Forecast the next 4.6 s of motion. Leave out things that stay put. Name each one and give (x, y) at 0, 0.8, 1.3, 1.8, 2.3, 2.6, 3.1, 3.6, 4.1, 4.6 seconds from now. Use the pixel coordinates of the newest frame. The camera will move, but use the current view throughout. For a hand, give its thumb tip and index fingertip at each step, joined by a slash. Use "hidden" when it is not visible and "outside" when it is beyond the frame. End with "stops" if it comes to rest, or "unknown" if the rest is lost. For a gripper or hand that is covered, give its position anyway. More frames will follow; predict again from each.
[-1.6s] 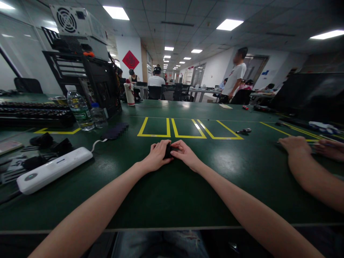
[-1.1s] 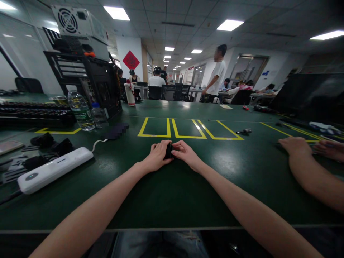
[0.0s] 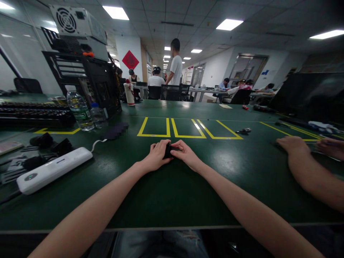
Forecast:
small black device: (168, 150) (168, 150) (168, 150) (167, 150) (174, 150) (177, 150) (139, 162) (83, 182) (174, 149) (172, 152)
left hand: (171, 158)/(173, 143) (171, 159)/(172, 143) (171, 158)/(173, 143) (170, 157)/(169, 142) (177, 157)/(177, 145) (178, 156)/(178, 150) unknown
right hand: (173, 154)/(173, 147) (172, 154)/(172, 146) (172, 154)/(173, 145) (173, 156)/(173, 149) (181, 154)/(177, 143) (185, 150)/(182, 143) (186, 150)/(182, 146) (180, 153)/(176, 149) (176, 146)/(175, 143) (175, 155)/(174, 148)

